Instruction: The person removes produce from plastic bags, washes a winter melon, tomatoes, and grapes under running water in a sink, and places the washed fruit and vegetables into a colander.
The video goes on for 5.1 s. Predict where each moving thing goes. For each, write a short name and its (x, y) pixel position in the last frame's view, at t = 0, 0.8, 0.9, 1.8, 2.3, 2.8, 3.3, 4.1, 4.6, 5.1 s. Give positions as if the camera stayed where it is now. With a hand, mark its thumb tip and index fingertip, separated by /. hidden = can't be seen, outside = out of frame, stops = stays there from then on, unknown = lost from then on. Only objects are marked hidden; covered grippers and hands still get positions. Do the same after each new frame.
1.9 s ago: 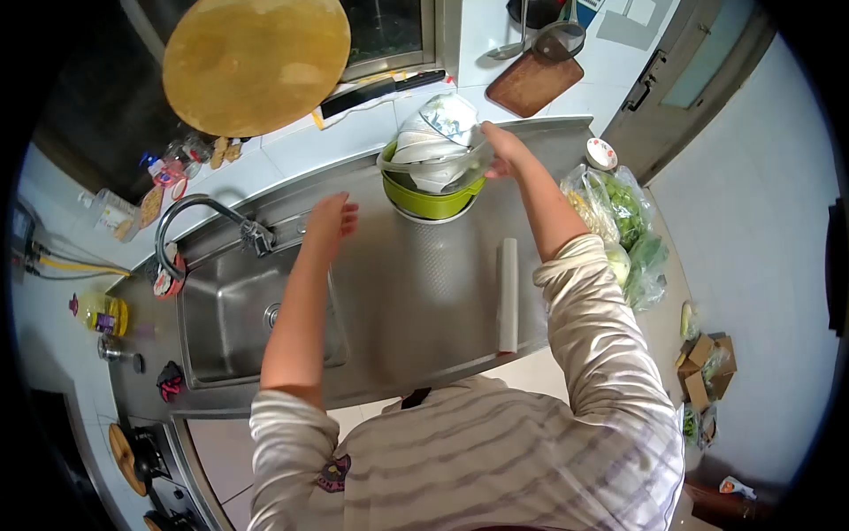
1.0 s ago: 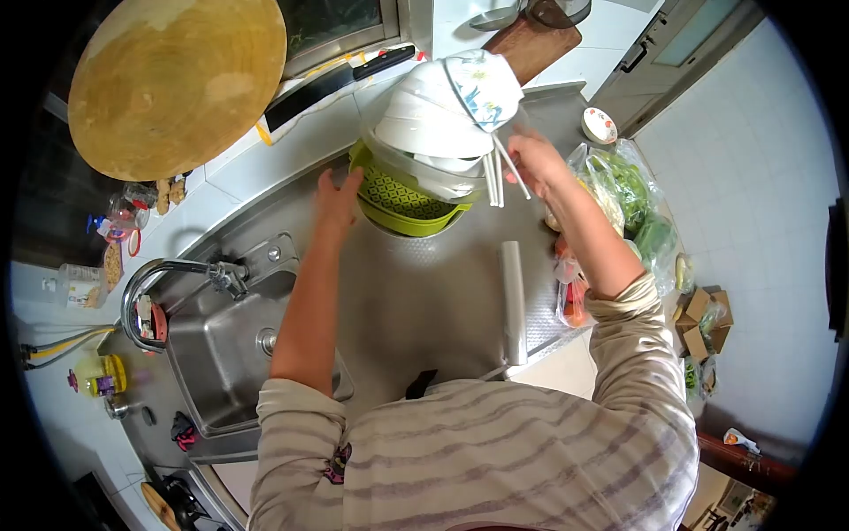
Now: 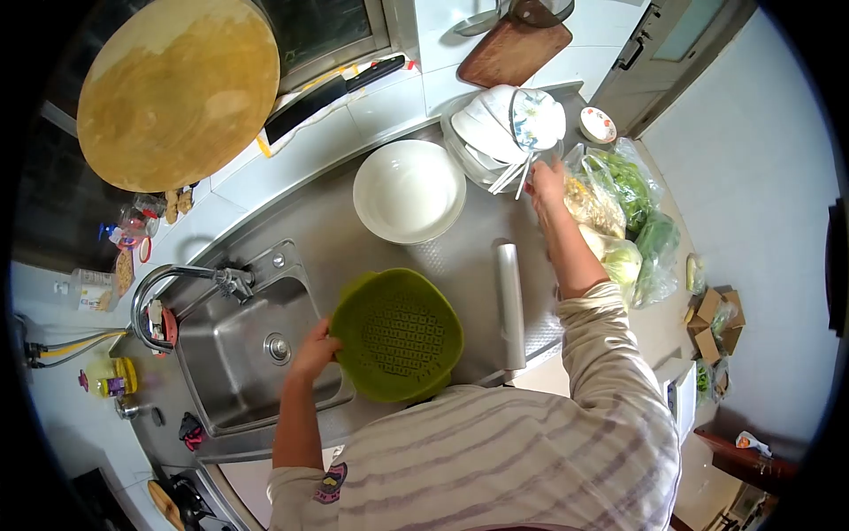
green plastic colander: (397, 335) (411, 322) stops
large white bowl: (409, 191) (409, 191) (409, 191) (409, 191) (409, 191) (409, 191) (335, 219) (279, 355) stops
clear plastic bag: (608, 265) (608, 265) (608, 265) (604, 282) (621, 271) (604, 280) (387, 339) (244, 382) (245, 373) (277, 355)
left hand: (340, 342)/(344, 315) (354, 316)/(347, 293) (359, 298)/(350, 273) (593, 267)/(592, 269) (639, 290)/(648, 283) (376, 224)/(366, 225) (303, 267)/(312, 257) (265, 378)/(267, 368) (257, 376)/(246, 359) (276, 386)/(271, 370)
right hand: (533, 163)/(550, 153) (523, 167)/(549, 170) (526, 183)/(543, 178) (613, 313)/(615, 304) (618, 278)/(616, 270) (648, 267)/(641, 263) (445, 380)/(449, 375) (247, 381)/(250, 380) (241, 368)/(247, 366) (298, 360)/(300, 337)

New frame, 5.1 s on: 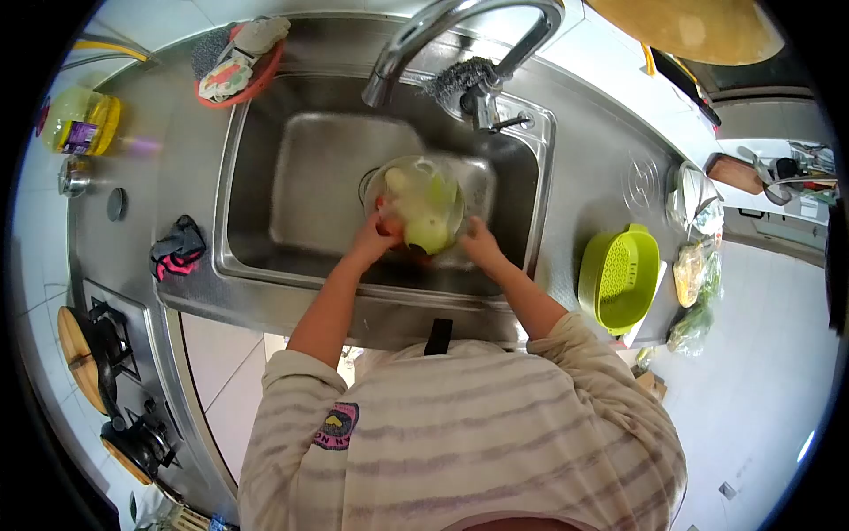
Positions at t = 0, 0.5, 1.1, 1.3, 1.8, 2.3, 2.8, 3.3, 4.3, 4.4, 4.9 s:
clear plastic bag: (422, 206) (425, 203) (419, 208) (418, 211) (428, 214) (425, 215) (459, 232) (468, 220) (449, 224) (456, 242) (468, 222)
left hand: (398, 244)/(387, 218) (390, 228)/(387, 197) (378, 211)/(378, 197) (392, 217)/(389, 199) (400, 227)/(398, 219) (428, 223)/(425, 210) (460, 242)/(467, 232) (443, 247)/(473, 231) (433, 257)/(441, 240) (433, 274)/(450, 262) (385, 205)/(383, 193)
right hand: (458, 231)/(469, 205) (449, 234)/(449, 231) (445, 203)/(453, 208) (434, 191)/(447, 195) (440, 181)/(457, 195) (424, 194)/(426, 193) (445, 226)/(450, 209) (452, 233)/(450, 219) (468, 232)/(461, 223) (470, 238)/(463, 229) (487, 241)/(487, 222)

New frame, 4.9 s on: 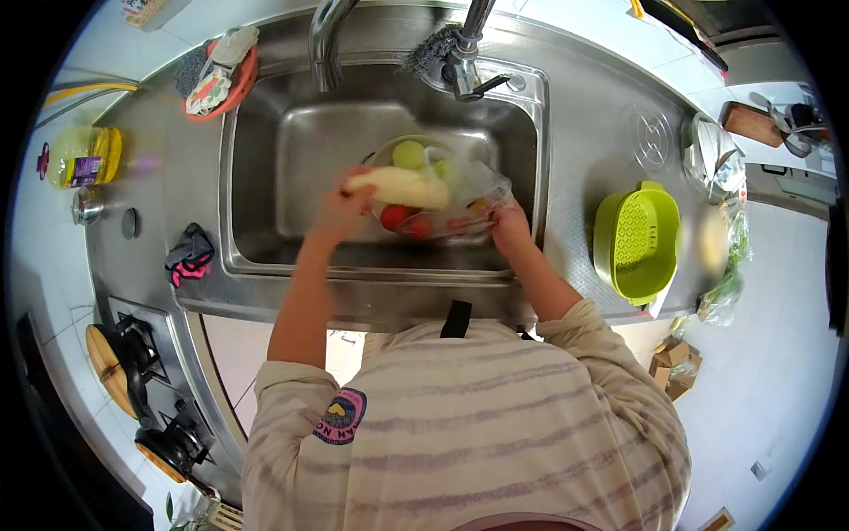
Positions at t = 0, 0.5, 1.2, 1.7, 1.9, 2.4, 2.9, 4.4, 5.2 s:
clear plastic bag: (467, 195) (434, 175) stops
long pale gourd with a split: (398, 186) (351, 192) (423, 209) (360, 164) (371, 140) (365, 126) (383, 161) (370, 144) (648, 243)
chrome faucet handle: (488, 85) (488, 85) (488, 85) (474, 86) (466, 89) (466, 89) (466, 89) (465, 78) (467, 88)
left hand: (372, 187)/(370, 176) (293, 225)/(291, 207) (359, 264)/(343, 193) (374, 178)/(361, 153) (374, 149)/(372, 130) (356, 92)/(380, 88) (359, 87)/(360, 78) (362, 136)/(374, 133) (377, 192)/(372, 170)
right hand: (490, 212)/(489, 193) (456, 166)/(449, 153) (464, 232)/(445, 168) (477, 107)/(484, 99) (421, 112)/(428, 96) (361, 102)/(387, 64) (362, 89)/(371, 92) (457, 90)/(464, 106) (645, 257)/(656, 250)

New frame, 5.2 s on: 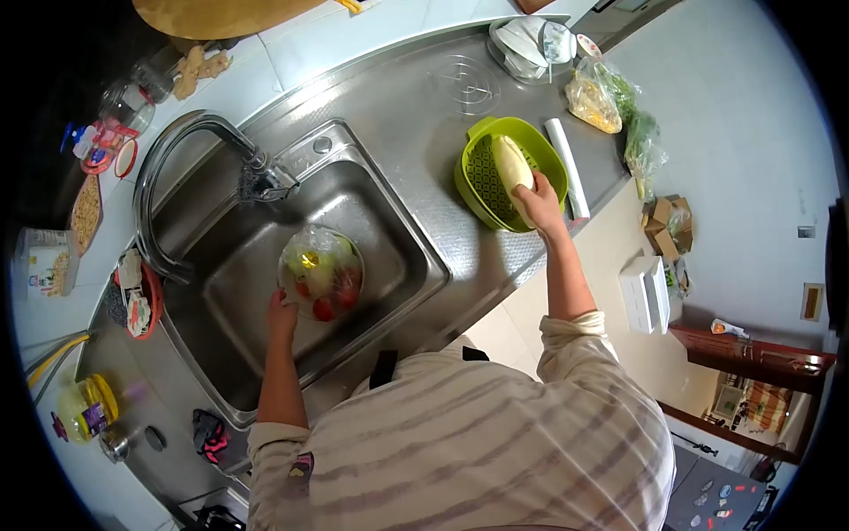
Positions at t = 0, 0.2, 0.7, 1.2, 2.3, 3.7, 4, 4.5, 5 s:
large white bowl: (321, 272) (321, 272) (321, 272) (321, 272) (321, 272) (321, 272) (321, 272) (321, 272) (283, 289)
clear plastic bag: (322, 260) (322, 260) (316, 262) (331, 251) (313, 252) (313, 252) (334, 253) (273, 265) (273, 265)
red tomato: (322, 308) (322, 308) (322, 308) (325, 300) (228, 277) (472, 177) (478, 167) stops
orange-red tomato: (302, 287) (302, 287) (302, 287) (302, 287) (302, 287) (306, 284) (269, 279) (274, 272) (279, 263)
left hand: (295, 301)/(282, 288) (311, 297)/(299, 282) (315, 282)/(307, 270) (331, 304)/(313, 288) (205, 273)/(213, 251) (305, 291)/(297, 276) (269, 280)/(263, 268) (226, 278)/(236, 262) (251, 281)/(246, 276)
right hand: (516, 187)/(528, 170) (509, 186)/(519, 173) (320, 253)/(317, 233) (344, 232)/(347, 212) (205, 265)/(203, 248) (437, 172)/(429, 153) (343, 262)/(345, 245) (233, 298)/(225, 285) (268, 253)/(268, 251)

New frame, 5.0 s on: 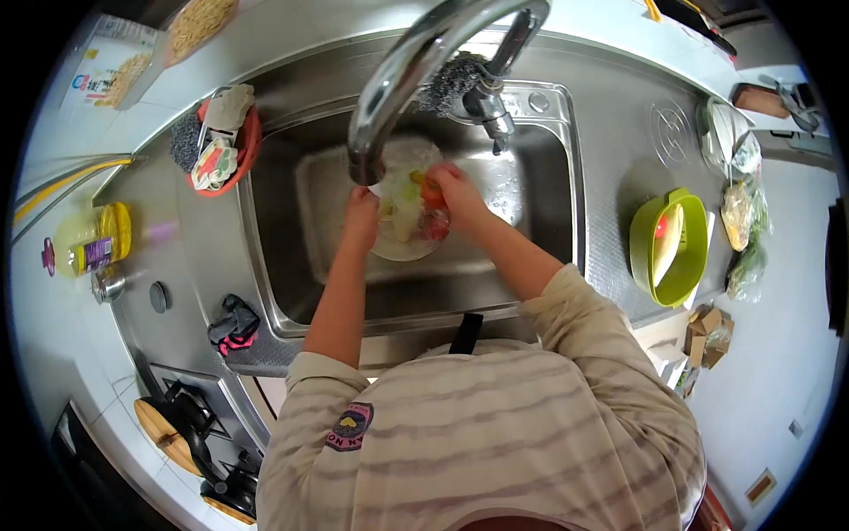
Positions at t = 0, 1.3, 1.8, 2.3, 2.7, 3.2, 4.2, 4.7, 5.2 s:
clear plastic bag: (414, 199) (431, 217) (432, 193) stops
tapered pale green gourd: (405, 215) (400, 218) (397, 188) (408, 213) (361, 194) (410, 186) (686, 244) stops
round pale green gourd: (390, 190) (390, 190) hidden hidden hidden hidden (393, 213) (387, 213) (389, 205)
orange-red tomato: (432, 192) hidden hidden (464, 263) (424, 222) hidden hidden (432, 233) hidden
left hand: (381, 190)/(373, 180) (409, 239)/(387, 221) (382, 205)/(401, 190) (395, 146)/(406, 156) (346, 184)/(372, 179) (412, 214)/(405, 178) (384, 223)/(377, 194) (396, 233)/(379, 192) (372, 183)/(392, 180)
right hand: (427, 176)/(424, 172) (428, 187)/(438, 192) (399, 228)/(402, 197) (416, 250)/(419, 232) (409, 175)/(394, 184) (422, 211)/(438, 189) (690, 255)/(702, 255) (418, 217)/(416, 212) (398, 234)/(385, 186)

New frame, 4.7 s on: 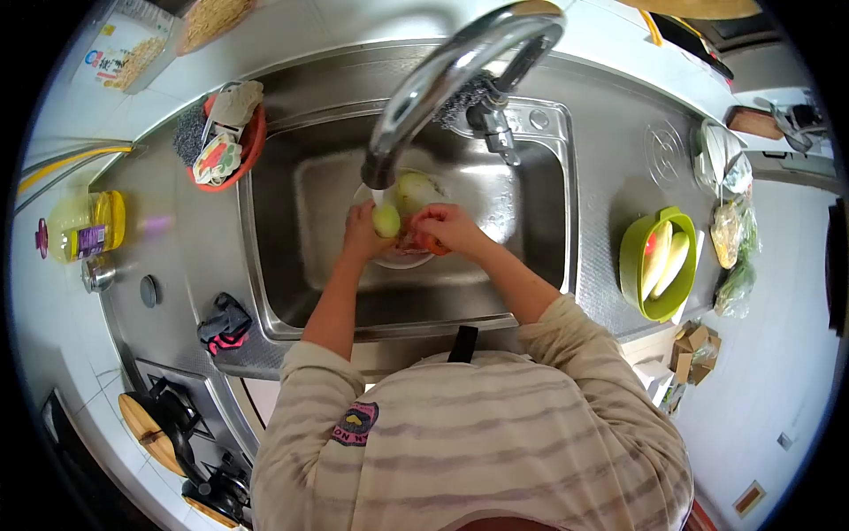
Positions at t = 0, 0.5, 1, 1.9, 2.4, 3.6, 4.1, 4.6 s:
clear plastic bag: (424, 199) (424, 199) (424, 199) (424, 199) (424, 199) (424, 199) (436, 218) (415, 247)
round pale green gourd: (385, 220) (392, 213) (391, 215) (383, 209) (383, 212) (661, 261) stops
orange-red tomato: (432, 242) hidden hidden (431, 236) (409, 225) hidden (649, 295) (649, 295)
red tomato: (420, 241) (420, 241) (420, 241) (420, 241) (420, 241) (420, 241) (420, 241) (391, 238)
left hand: (392, 241)/(377, 200) (374, 189)/(392, 188) (365, 191)/(387, 193) (364, 193)/(379, 189) (358, 197)/(381, 182) (397, 233)/(390, 230) (427, 264)/(442, 256) (394, 240)/(394, 221)
right hand: (417, 225)/(415, 221) (396, 241)/(386, 194) (478, 180)/(481, 155) (425, 210)/(412, 213) (381, 182)/(373, 181) (655, 274)/(686, 253) (487, 219)/(478, 204) (416, 209)/(417, 184)

